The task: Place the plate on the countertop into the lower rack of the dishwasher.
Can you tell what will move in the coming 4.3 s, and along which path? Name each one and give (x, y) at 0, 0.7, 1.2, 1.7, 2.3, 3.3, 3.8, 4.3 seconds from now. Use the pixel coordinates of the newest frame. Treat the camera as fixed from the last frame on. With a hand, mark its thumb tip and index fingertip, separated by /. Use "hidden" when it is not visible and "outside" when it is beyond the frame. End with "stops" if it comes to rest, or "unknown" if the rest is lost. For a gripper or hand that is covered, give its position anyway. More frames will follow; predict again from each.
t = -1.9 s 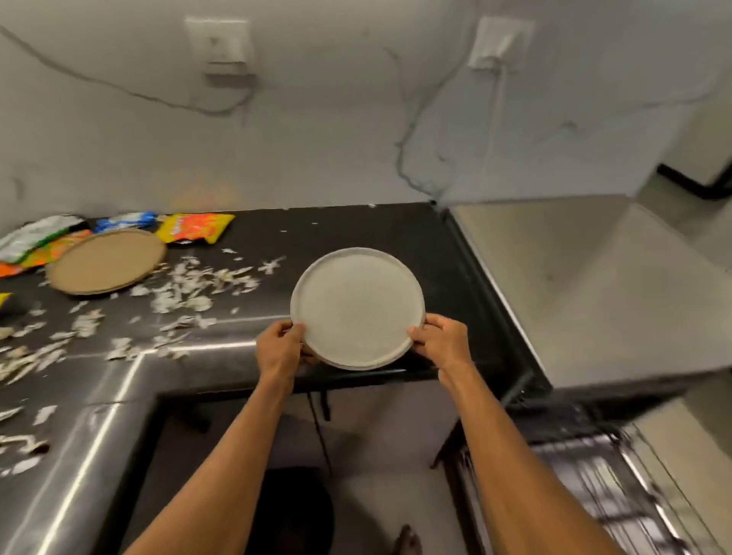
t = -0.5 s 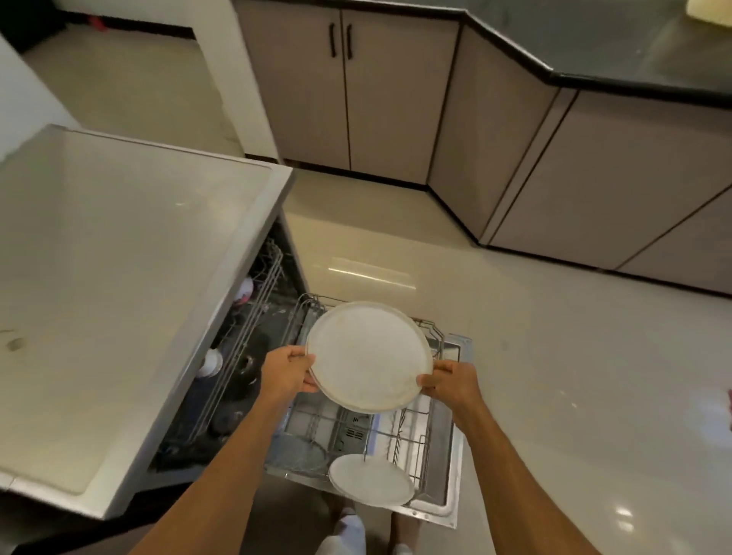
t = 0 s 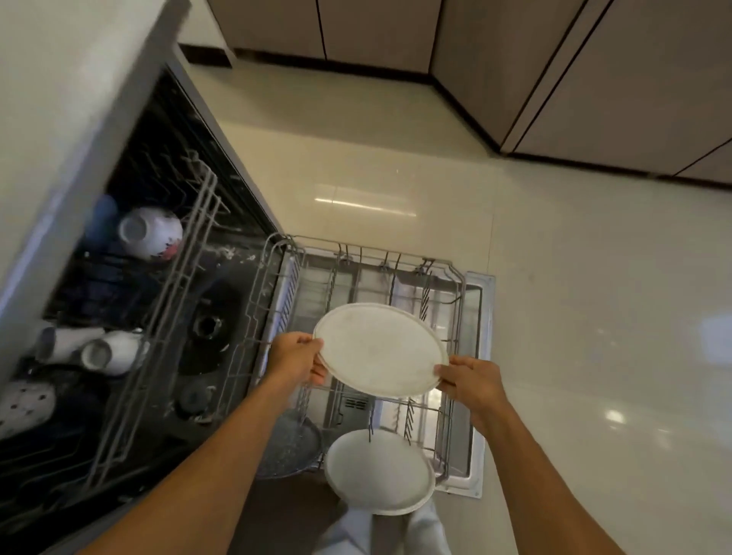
white round plate: (380, 349) (414, 293) (413, 276) stops
left hand: (318, 343)/(322, 348) (370, 283)/(371, 288) (374, 259)/(378, 266) (382, 265)/(388, 260) (366, 300)/(367, 294) unknown
right hand: (434, 373)/(439, 364) (463, 301)/(463, 301) (458, 270)/(457, 281) (456, 275)/(454, 281) (465, 306)/(462, 311) unknown

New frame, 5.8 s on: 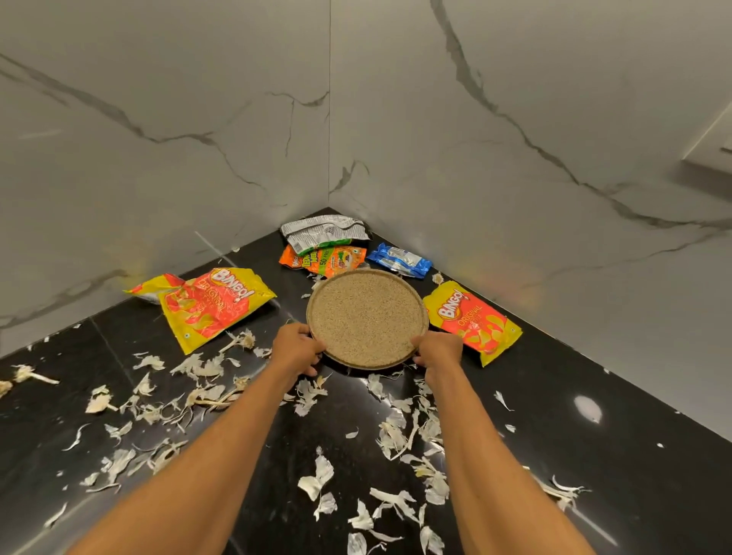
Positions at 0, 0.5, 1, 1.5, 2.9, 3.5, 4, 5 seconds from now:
brown speckled plate: (367, 318) (423, 351) outside hidden hidden hidden hidden hidden
left hand: (323, 348)/(318, 338) (355, 395)/(345, 372) outside unknown
right hand: (412, 342)/(417, 338) (476, 406)/(488, 393) outside unknown

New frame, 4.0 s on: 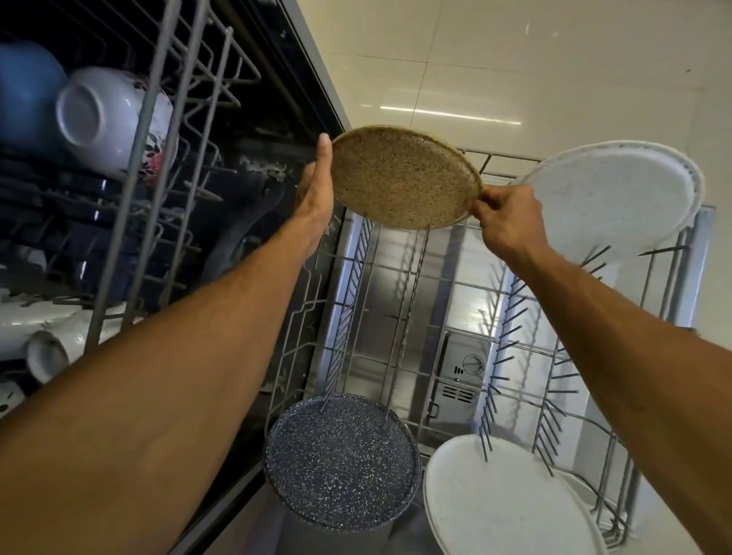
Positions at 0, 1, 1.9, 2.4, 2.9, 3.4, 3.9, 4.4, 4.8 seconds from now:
brown speckled plate: (403, 177) (406, 201) stops
lower wire dishwasher rack: (452, 338) (452, 338) (452, 338) (461, 345) (432, 335) (337, 322) (259, 308) (228, 302) (214, 306)
left hand: (323, 137)/(344, 153) (360, 179)/(356, 190) outside/(670, 542) (658, 528)/(627, 502) (578, 503)/(571, 475) (440, 456)/(438, 437) (336, 420)/(336, 406) (297, 404)/(294, 400) (296, 403)/(266, 385)
right hand: (473, 197)/(468, 189) (481, 243)/(473, 234) outside/(710, 468) (715, 412)/(660, 397) (642, 388)/(624, 388) (469, 346)/(467, 347) (350, 316)/(348, 309) (308, 305)/(293, 300) (274, 290)/(261, 284)

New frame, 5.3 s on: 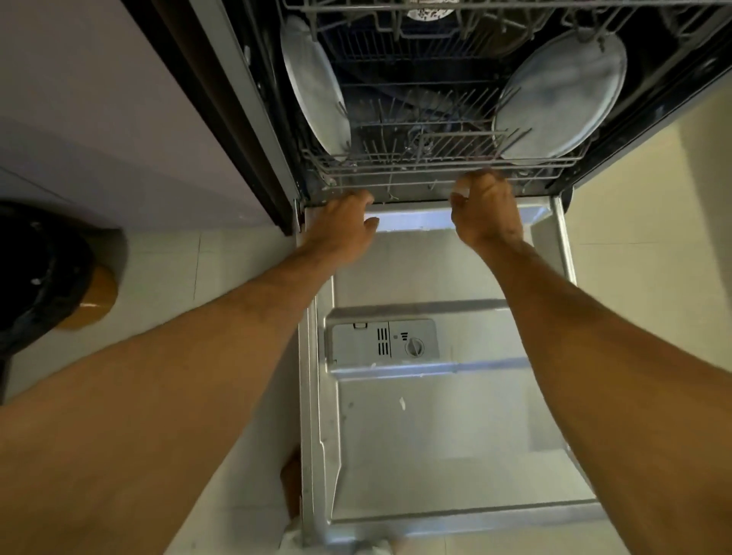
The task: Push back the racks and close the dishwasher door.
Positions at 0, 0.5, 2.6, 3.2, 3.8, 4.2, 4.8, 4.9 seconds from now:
steel dishwasher door: (446, 360) (446, 360) (535, 363) (689, 121) outside outside outside outside
left hand: (376, 215)/(370, 195) (401, 398)/(397, 395) outside unknown
right hand: (463, 191)/(460, 186) (462, 414)/(457, 423) outside unknown

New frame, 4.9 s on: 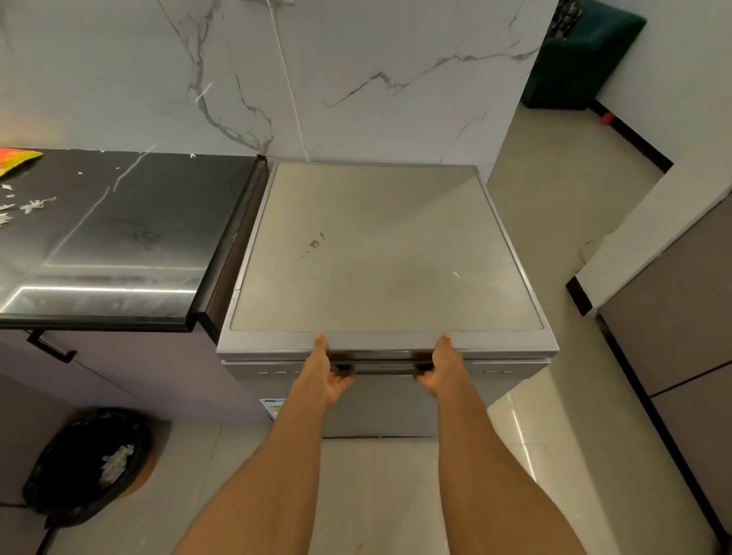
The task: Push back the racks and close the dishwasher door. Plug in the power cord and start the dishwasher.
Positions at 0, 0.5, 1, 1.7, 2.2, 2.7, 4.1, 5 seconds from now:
steel dishwasher door: (383, 398) (359, 406) stops
left hand: (327, 333)/(341, 351) (315, 317)/(309, 342) (246, 294)/(245, 314) (199, 170)/(197, 186) (224, 78)/(223, 78) (234, 18)/outside (238, 16)/outside (238, 109)/(231, 66)
right hand: (438, 335)/(429, 351) (386, 337)/(392, 341) (291, 289)/(294, 299) (253, 168)/(256, 178) (273, 74)/(273, 82) (277, 31)/(279, 11) (281, 43)/outside (274, 111)/(275, 61)

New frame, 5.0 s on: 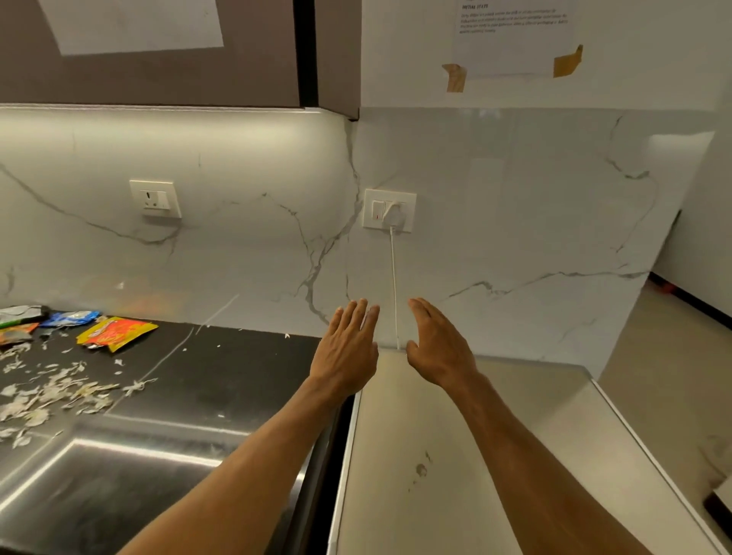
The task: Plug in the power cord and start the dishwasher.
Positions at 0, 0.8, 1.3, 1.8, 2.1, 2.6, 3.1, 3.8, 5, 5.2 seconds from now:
left hand: (374, 336)/(372, 298) outside outside outside outside outside outside outside outside outside
right hand: (409, 338)/(414, 294) outside outside outside outside outside outside outside stops

